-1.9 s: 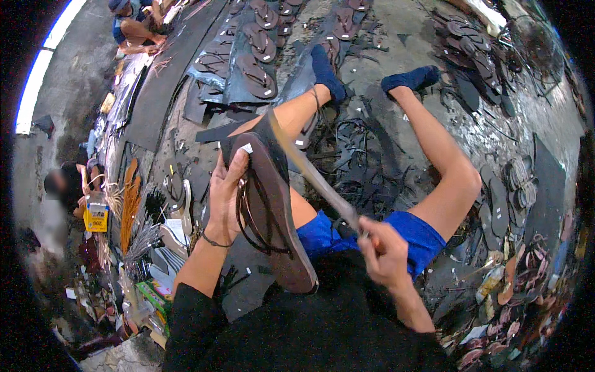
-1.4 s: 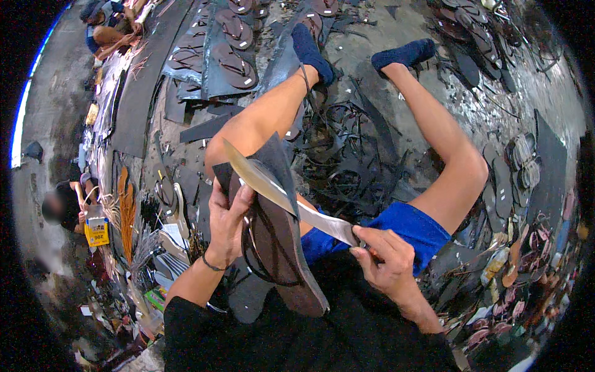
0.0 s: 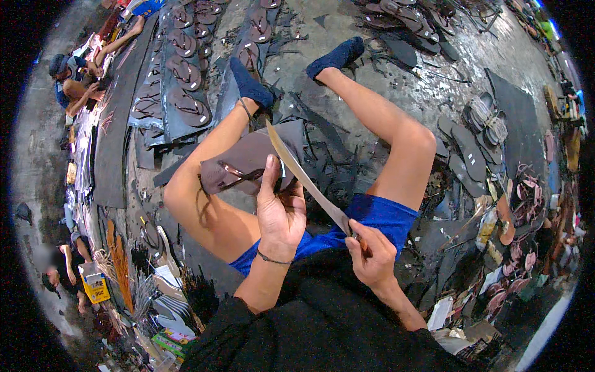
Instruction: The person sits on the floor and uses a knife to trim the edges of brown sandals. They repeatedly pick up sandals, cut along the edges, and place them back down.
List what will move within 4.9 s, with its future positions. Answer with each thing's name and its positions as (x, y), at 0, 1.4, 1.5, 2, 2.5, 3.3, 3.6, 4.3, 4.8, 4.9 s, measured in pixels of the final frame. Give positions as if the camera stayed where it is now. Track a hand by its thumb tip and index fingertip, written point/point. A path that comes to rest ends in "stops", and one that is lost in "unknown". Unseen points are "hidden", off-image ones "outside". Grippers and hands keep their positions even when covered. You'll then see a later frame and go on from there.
long knife with orange handle: (318, 195) (225, 135) (259, 171) (273, 229) (253, 203) (253, 151) (305, 200) (298, 155) (486, 104) hidden
brown sandal: (249, 167) (253, 242) (237, 245) (245, 255) (251, 250) (232, 175) (246, 183) (261, 179) hidden hidden
narrow rubber strip with sandals end to end: (184, 60) (184, 60) (184, 60) (184, 60) (184, 60) (184, 60) (184, 60) (184, 60) (163, 60) (165, 61)
left hand: (270, 162)/(275, 158) (230, 199)/(237, 190) (204, 194)/(217, 188) (209, 214)/(222, 203) (253, 219)/(257, 203) (230, 196)/(254, 161) (247, 182)/(259, 168) (281, 198)/(284, 189) (190, 126)/(194, 128) (196, 127)/(198, 136)
right hand: (348, 238)/(354, 222) (273, 203)/(277, 184) (312, 217)/(312, 196) (324, 246)/(327, 226) (308, 214)/(310, 198) (309, 198)/(310, 155) (342, 235)/(349, 219) (305, 200)/(303, 193) (472, 118)/(475, 124) (454, 153)/(461, 154)

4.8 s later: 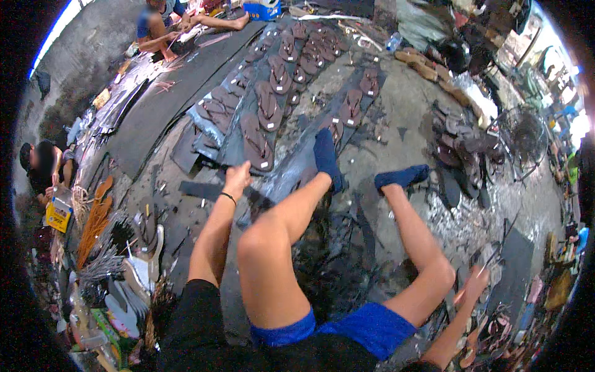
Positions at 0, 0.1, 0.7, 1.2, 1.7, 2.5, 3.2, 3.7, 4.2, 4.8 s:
long knife with orange handle: (493, 256) hidden hidden hidden hidden hidden hidden hidden hidden (441, 272)
narrow rubber strip with sandals end to end: (271, 91) (264, 89) (279, 72) (267, 159) (272, 162) stops
wide rubber sheet with sandals side by side: (232, 93) (232, 93) (232, 93) (232, 93) (262, 87) (295, 88) (325, 63) (392, 166) (399, 198) (399, 198)
left hand: (249, 164)/(250, 167) (249, 164)/(244, 173) (245, 136)/(245, 139) (194, 259)/(192, 259) (224, 155)/(218, 156) (278, 148)/(281, 156) (276, 86)/(267, 77) (391, 219)/(386, 214) (347, 251)/(336, 255) (361, 216)/(345, 219)
right hand: (478, 264)/(477, 269) (451, 287)/(455, 289) (402, 288)/(405, 291) (402, 290)/(406, 291) (416, 298)/(421, 299) (291, 132)/(284, 139) (380, 32)/(381, 40) (482, 219)/(510, 191) (387, 260)/(398, 256) (396, 265)/(399, 260)

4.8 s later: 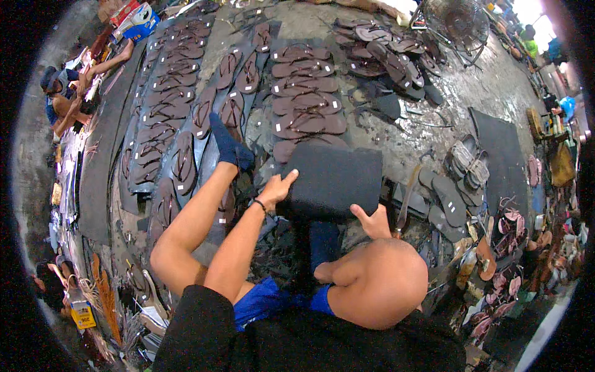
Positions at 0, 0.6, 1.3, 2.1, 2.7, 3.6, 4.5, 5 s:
long knife with orange handle: (405, 206) (405, 206) (405, 206) (405, 206) (405, 206) (411, 218) (421, 208) (419, 213)
wide rubber sheet with sandals side by side: (316, 139) (316, 142) (341, 137) (308, 112) (318, 86) (363, 125) (366, 125) (377, 125)
brown sandal: hidden hidden hidden hidden hidden (282, 177) (289, 171) (307, 132)
brown sandal: hidden hidden hidden hidden hidden (309, 162) (313, 158) (328, 132)
left hand: (295, 172)/(286, 181) (281, 173)/(277, 181) (304, 176)/(302, 175) (285, 157)/(281, 165) (324, 90)/(329, 59) (332, 211)/(334, 194) (296, 222)/(291, 214) (299, 177)/(299, 174)
right hand: (353, 209)/(359, 201) (344, 214)/(349, 202) (367, 198)/(373, 185) (338, 172)/(347, 176) (332, 121)/(306, 122) (401, 234)/(405, 230) (407, 217)/(417, 209) (394, 230)/(404, 222)

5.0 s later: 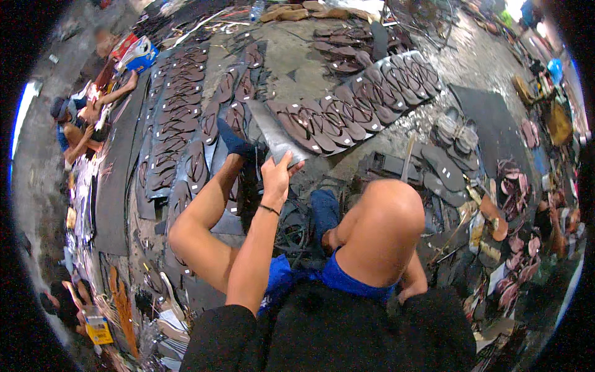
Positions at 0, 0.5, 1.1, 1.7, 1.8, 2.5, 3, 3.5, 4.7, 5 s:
long knife with orange handle: (405, 172) (447, 202) (290, 200) (253, 151) (245, 157) (311, 202) (292, 194) (285, 189) (272, 208) (281, 277)
wide rubber sheet with sandals side by side: (353, 110) (344, 105) (339, 126) (344, 126) (340, 125) (331, 127) (326, 132) (327, 134) (342, 128) (342, 128)
brown sandal: (296, 128) (282, 109) (281, 155) (291, 156) (285, 157) (249, 175) (255, 176) (262, 187) (225, 279) (247, 289)
brown sandal: (314, 126) (305, 108) (307, 142) (317, 141) (310, 142) (276, 156) (280, 153) stops
rectangular gray rubber offcut: hidden hidden (252, 177) (228, 188) (213, 182) (187, 186) stops
left hand: (289, 152)/(288, 151) (264, 146)/(268, 145) (261, 191)/(269, 203) (208, 202)/(223, 210) (192, 201)/(210, 206) (251, 190)/(257, 189) (255, 187)/(260, 184) (261, 199)/(268, 194) (170, 243)/(173, 241) (198, 245)/(201, 242)
right hand: (390, 199)/(398, 190) (437, 215)/(429, 210) (304, 238)/(312, 234) (249, 170)/(254, 170) (245, 168)/(251, 169) (320, 240)/(325, 234) (306, 228)/(316, 224) (296, 209)/(296, 199) (315, 240)/(312, 226) (327, 293)/(322, 278)

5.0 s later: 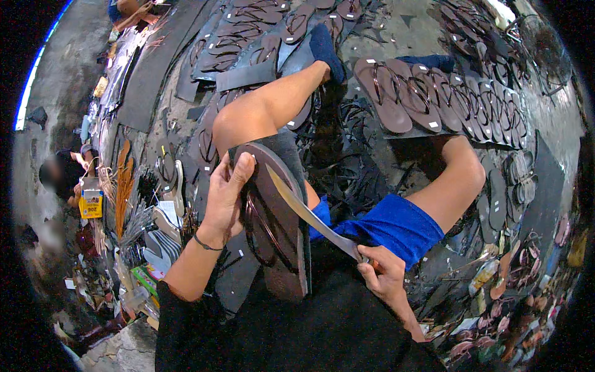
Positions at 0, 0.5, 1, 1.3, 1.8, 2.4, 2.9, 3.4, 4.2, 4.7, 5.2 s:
long knife with orange handle: (325, 231) (323, 202) (314, 168) (410, 88) (375, 209) (324, 180) (305, 166) (305, 78) (321, 210) (317, 189) (292, 170)
brown sandal: (274, 221) (295, 231) (297, 228) (257, 132) (307, 128) (289, 173) (283, 170) (289, 174) (274, 228) (282, 234) (291, 235)
left hand: (245, 156)/(250, 150) (290, 180)/(285, 166) (308, 186)/(307, 172) (264, 141)/(260, 122) (335, 141)/(343, 132) (301, 204)/(306, 188) (279, 189)/(294, 184) (289, 207)/(302, 199) (259, 165)/(266, 155) (295, 189)/(293, 180) (318, 196)/(313, 180)
right hand: (357, 265)/(361, 248) (364, 241)/(370, 218) (361, 202)/(364, 188) (430, 146)/(416, 132) (385, 249)/(396, 235) (348, 214)/(354, 199) (331, 199)/(334, 183) (315, 96)/(319, 92) (355, 240)/(363, 223) (373, 217)/(376, 197) (340, 185)/(329, 167)

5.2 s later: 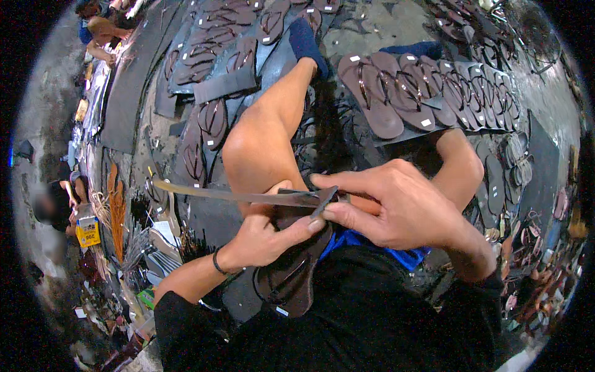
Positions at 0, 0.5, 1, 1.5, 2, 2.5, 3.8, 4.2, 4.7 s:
long knife with orange handle: (288, 200) (311, 169) (350, 208) (340, 237) (310, 203) (297, 137) (374, 131) (366, 137) (348, 89)
brown sandal: (293, 256) (279, 178) (297, 185) (280, 196) (282, 202) (281, 203) hidden hidden hidden
brown sandal: (370, 96) (370, 96) (370, 96) (370, 96) (370, 96) (370, 96) (349, 100) (355, 111) (340, 116)
left hand: (318, 222)/(311, 203) (280, 176)/(303, 152) (301, 185)/(319, 174) (284, 200)/(300, 187) (286, 210)/(306, 212) (295, 221)/(298, 210) (356, 109)/(359, 114) (358, 117)/(371, 124) (341, 130)/(353, 131)
right hand: (341, 214)/(327, 192) (360, 214)/(373, 172) (377, 250)/(390, 231) (373, 274)/(377, 257) (338, 232)/(341, 216) (312, 170)/(315, 172) (375, 176)/(383, 173) (363, 163)/(369, 155) (346, 104)/(347, 97)

